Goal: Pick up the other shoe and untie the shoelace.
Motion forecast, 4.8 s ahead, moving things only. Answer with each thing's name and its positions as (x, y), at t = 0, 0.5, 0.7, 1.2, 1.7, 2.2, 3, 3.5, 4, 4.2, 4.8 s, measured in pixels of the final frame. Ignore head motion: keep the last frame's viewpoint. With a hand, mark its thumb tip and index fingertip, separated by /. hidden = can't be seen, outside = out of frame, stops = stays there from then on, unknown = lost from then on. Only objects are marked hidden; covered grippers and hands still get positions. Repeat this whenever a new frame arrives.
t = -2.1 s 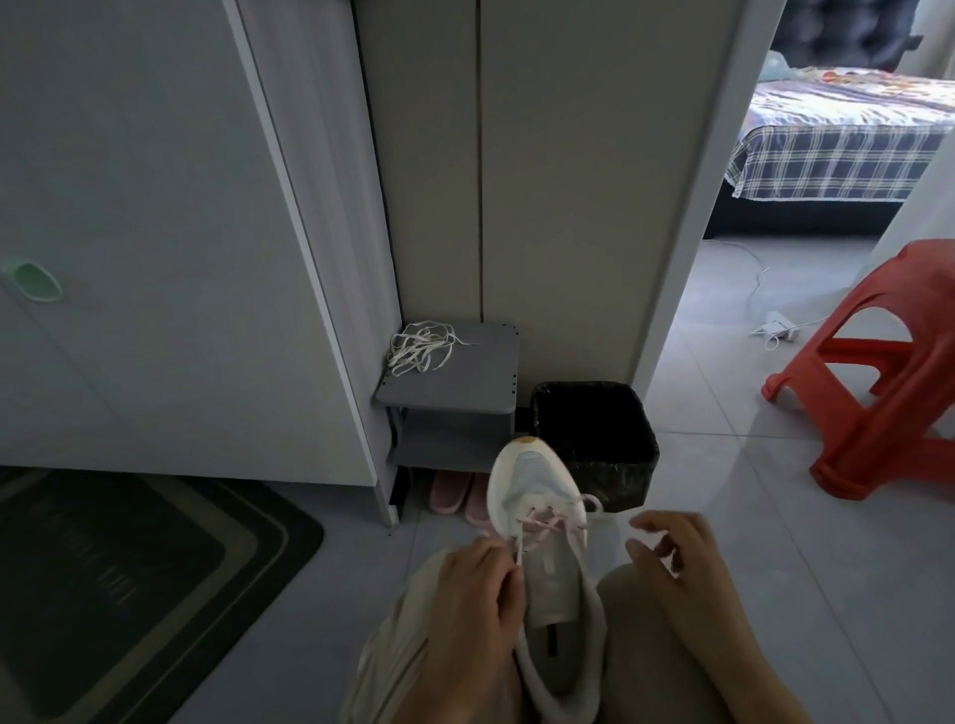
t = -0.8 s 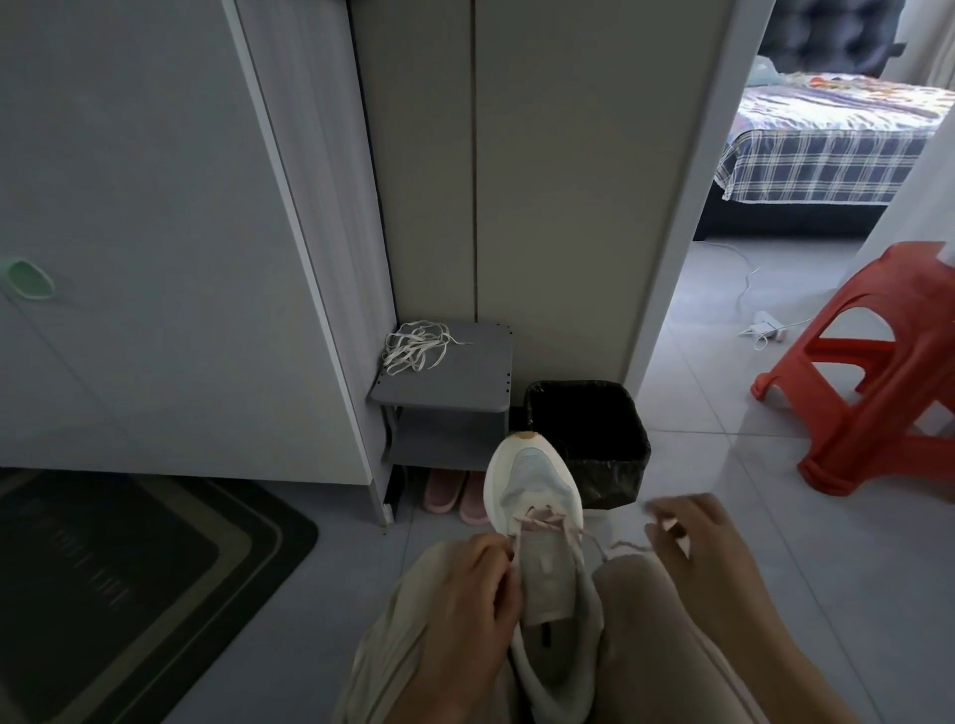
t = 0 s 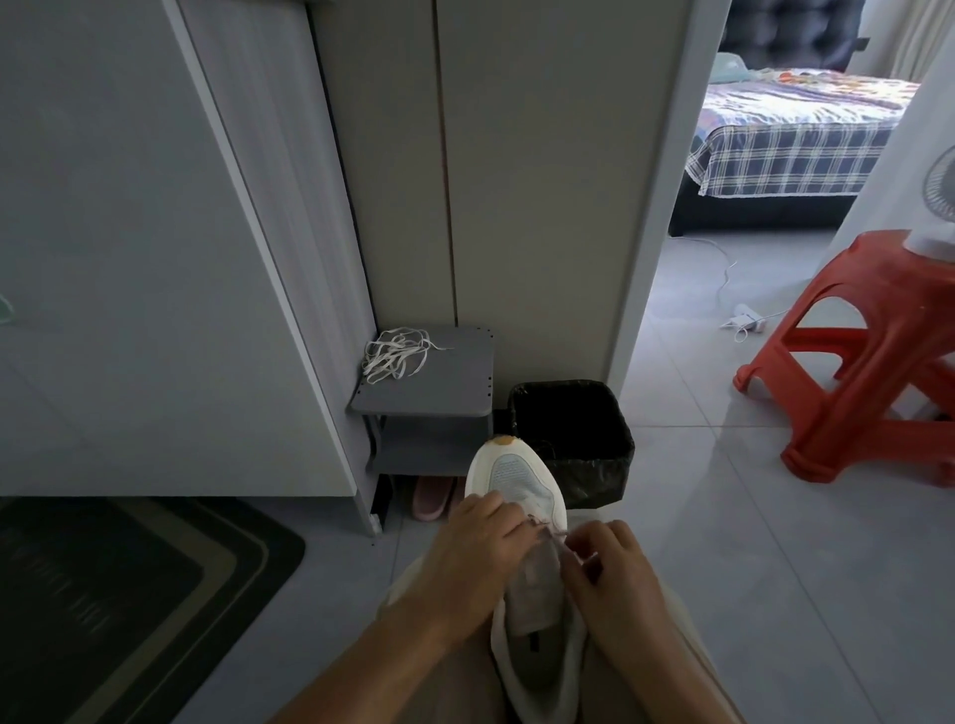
pink patterned shoelace: (540, 528) (549, 539) (549, 528) (550, 537) (441, 528) (448, 525) (518, 531) (534, 519) (540, 525) (528, 516) (489, 529)
left hand: (520, 553)/(516, 549) (541, 560)/(535, 544) (540, 567)/(541, 554) (531, 579)/(526, 551) (332, 530)/(330, 532) (543, 558)/(543, 538) (529, 549)/(522, 543) (557, 566)/(547, 557) (545, 546)/(543, 548) (548, 536)/(552, 550) (480, 524)/(424, 475)
right hand: (554, 544)/(561, 540) (544, 558)/(549, 562) (553, 548)/(559, 558) (546, 559)/(551, 563) (553, 547)/(554, 557) (550, 555)/(553, 558) (554, 547)/(554, 556) (557, 543)/(560, 504) (552, 548)/(545, 505) (554, 546)/(542, 496) (553, 542)/(545, 493)

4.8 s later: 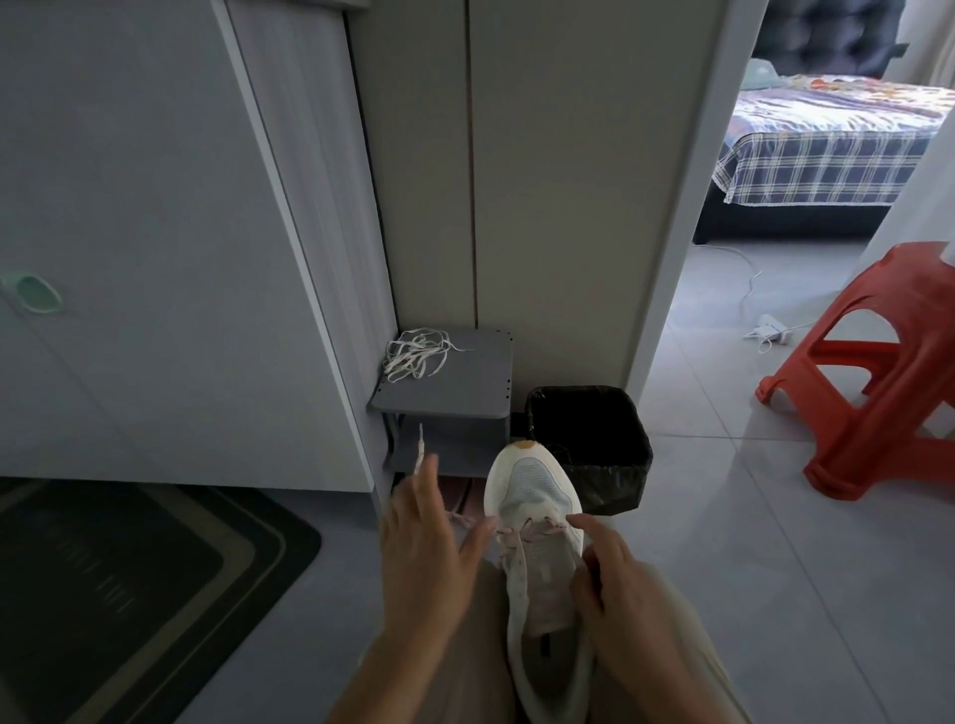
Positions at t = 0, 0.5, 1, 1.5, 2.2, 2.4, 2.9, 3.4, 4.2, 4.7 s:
white sneaker: (545, 582) (535, 580) (537, 579) (549, 578) (547, 572) (546, 575) (549, 572) (554, 564) (558, 595) (555, 583)
pink patterned shoelace: (507, 528) (510, 534) (504, 539) (556, 533) (570, 527) (614, 533) (520, 522) (587, 528) (537, 553) (577, 520)
left hand: (499, 523)/(445, 473) (517, 548)/(513, 551) (525, 561)/(514, 590) (532, 562)/(520, 588) (516, 554)/(516, 570) (517, 551)/(516, 571) (504, 542)/(517, 551) (505, 538)/(513, 546) (512, 566)/(516, 582) (535, 535)/(526, 522)
right hand: (570, 544)/(564, 495) (513, 588)/(521, 558) (533, 597)/(535, 547) (560, 560)/(565, 536) (605, 559)/(615, 565) (734, 549)/(729, 541) (533, 531)/(532, 536) (651, 565)/(649, 564) (547, 574)/(543, 559) (599, 518)/(621, 511)

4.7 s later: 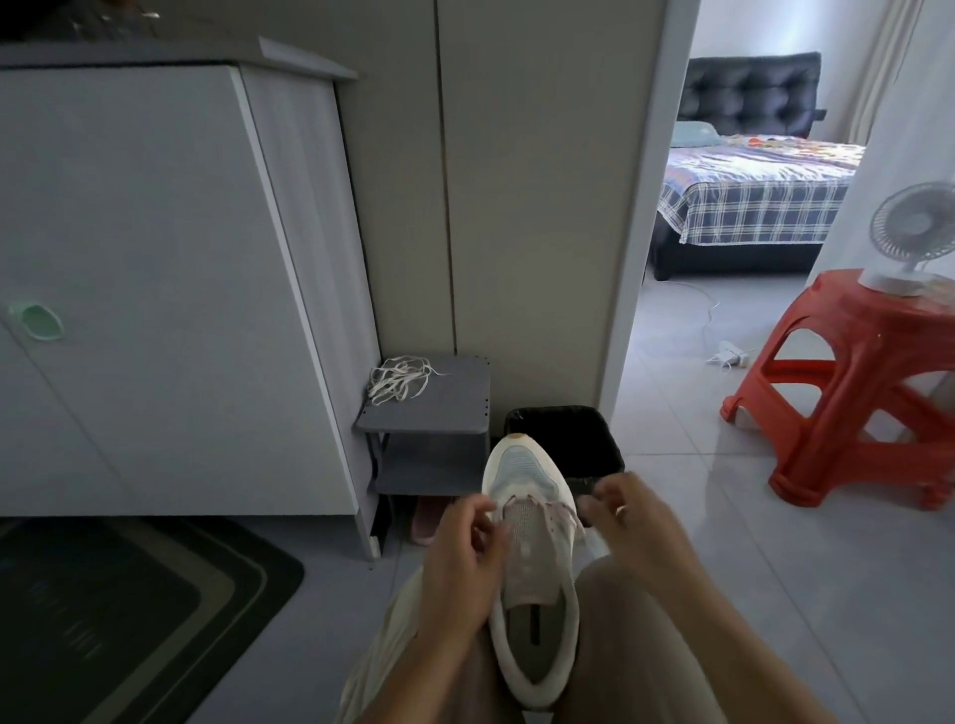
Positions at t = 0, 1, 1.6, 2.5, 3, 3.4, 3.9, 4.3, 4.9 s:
white sneaker: (531, 557) (523, 551) (518, 556) (520, 555) (518, 555) (527, 550) (521, 553) (519, 553) (512, 556)
pink patterned shoelace: (549, 503) (524, 496) (528, 500) (527, 500) (510, 502) (524, 494) (535, 498) (466, 505) (521, 501)
left hand: (511, 516)/(503, 503) (518, 517)/(519, 493) (522, 490)/(517, 495) (536, 511)/(519, 496) (503, 516)/(498, 514) (513, 498)/(506, 515) (523, 524)/(514, 516) (417, 507)/(410, 520) (515, 504)/(511, 510)
right hand: (568, 498)/(588, 493) (534, 511)/(537, 491) (535, 509)/(542, 481) (529, 509)/(538, 486) (530, 510)/(533, 487) (540, 504)/(548, 478) (527, 516)/(535, 484) (534, 510)/(542, 488) (512, 517)/(529, 492)

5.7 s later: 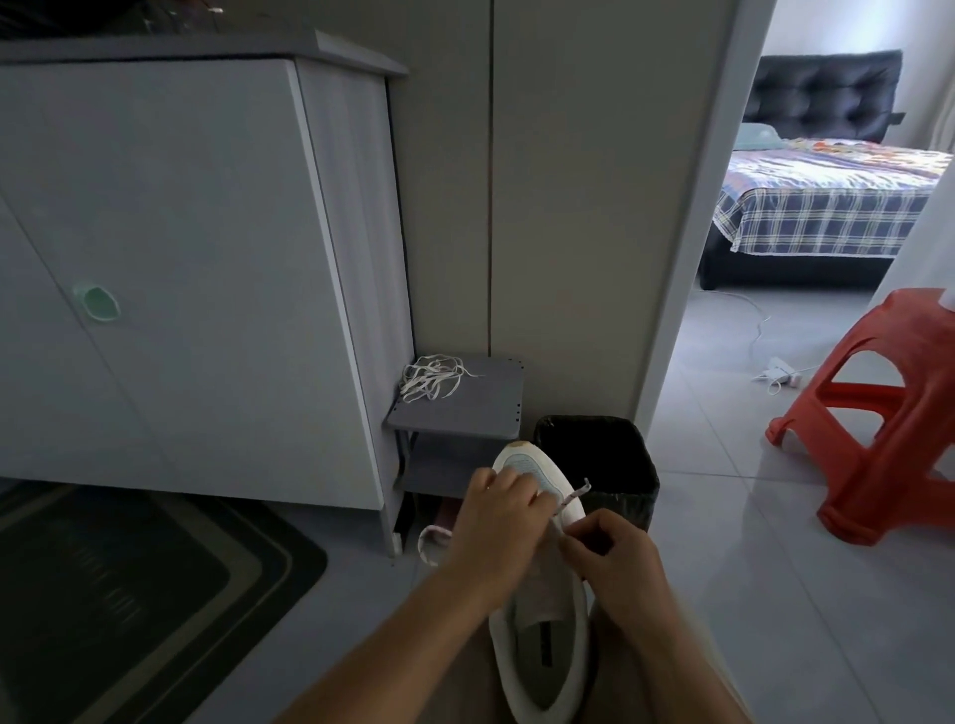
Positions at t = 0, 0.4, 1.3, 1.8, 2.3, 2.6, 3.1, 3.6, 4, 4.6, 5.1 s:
white sneaker: (540, 575) (541, 570) (552, 571) (557, 569) (545, 574) (545, 570) (547, 575) (564, 559) stops
pink patterned shoelace: (564, 503) (501, 531) (551, 510) (553, 508) (541, 520) (533, 513) (489, 536) (552, 496) (575, 481) (550, 461) (575, 475)
left hand: (543, 543)/(544, 522) (479, 545)/(470, 558) (558, 553)/(548, 543) (563, 559)/(552, 547) (545, 527)/(532, 547) (519, 543)/(511, 537) (508, 411)/(520, 406) (548, 520)/(524, 481) (545, 526)/(532, 497) (541, 532)/(522, 492) (525, 523)/(504, 487)
right hand: (557, 537)/(560, 537) (563, 534)/(566, 515) (561, 490)/(569, 520) (560, 495)/(560, 503) (555, 525)/(551, 492) (561, 524)/(556, 490) (527, 524)/(518, 482) (603, 474)/(595, 474) (639, 467)/(630, 484) (522, 493)/(532, 495) (595, 492)/(600, 484)

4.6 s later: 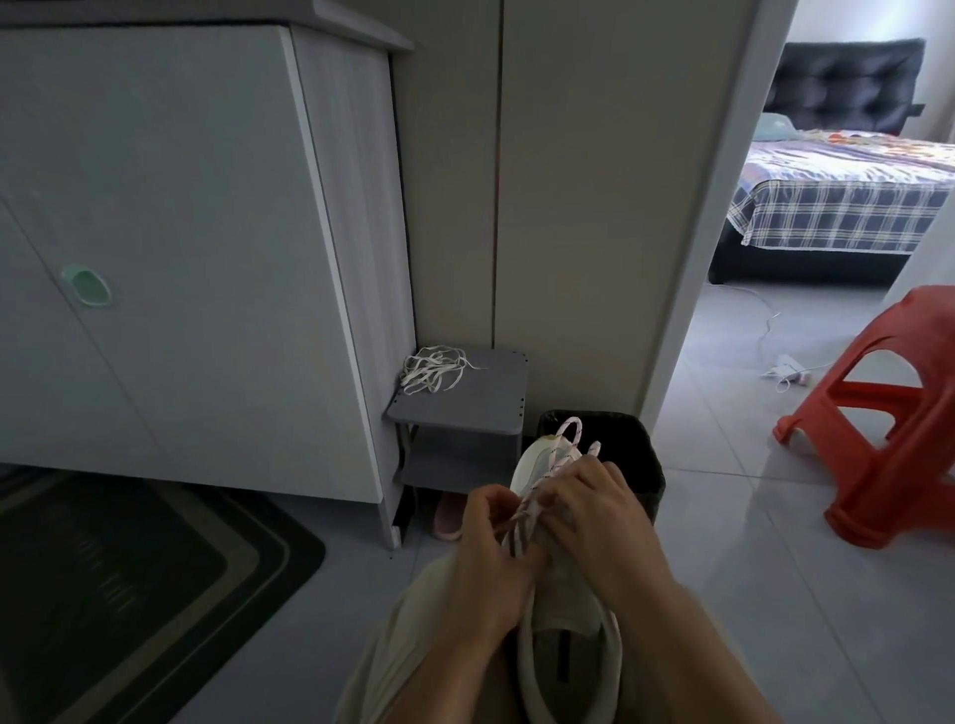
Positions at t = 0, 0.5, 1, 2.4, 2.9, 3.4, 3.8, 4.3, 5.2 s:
pink patterned shoelace: (555, 463) (582, 478) (511, 475) (569, 497) (534, 500) (531, 503) (567, 499) (533, 505) (525, 504)
left hand: (544, 537)/(525, 494) (528, 527)/(507, 489) (532, 523)/(512, 493) (543, 521)/(531, 534) (534, 524)/(523, 537) (537, 530)/(529, 539) (518, 526)/(511, 542) (527, 534)/(528, 542) (530, 529)/(536, 527)
right hand: (525, 497)/(536, 498) (602, 497)/(609, 488) (556, 526)/(548, 514) (573, 511)/(575, 518) (541, 518)/(544, 525) (542, 585)/(549, 538) (590, 599)/(596, 601) (524, 517)/(520, 484) (531, 570)/(539, 516)

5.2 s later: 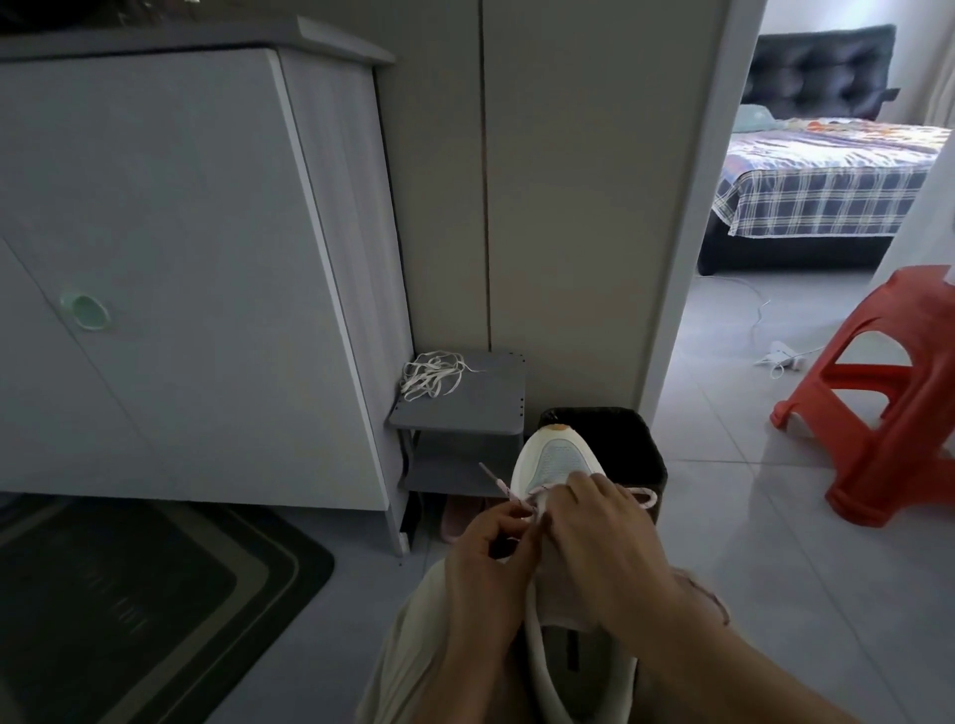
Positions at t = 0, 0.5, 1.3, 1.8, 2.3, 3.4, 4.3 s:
white sneaker: (561, 573) (571, 568) (572, 564) (566, 561) (570, 563) (523, 530) (499, 544)
pink patterned shoelace: (531, 500) (613, 541) (618, 560) (630, 503) (558, 493) (696, 474) (563, 439)
left hand: (537, 524)/(543, 521) (529, 520)/(539, 519) (538, 520)/(541, 523) (520, 522)/(532, 525) (528, 521)/(538, 523) (483, 491)/(491, 495) (469, 522)/(472, 526)
right hand: (540, 564)/(545, 511) (655, 642)/(650, 668) (564, 497)/(590, 506) (773, 489)/(779, 513) (554, 495)/(572, 499) (680, 429)/(689, 445) (561, 465)/(573, 484)

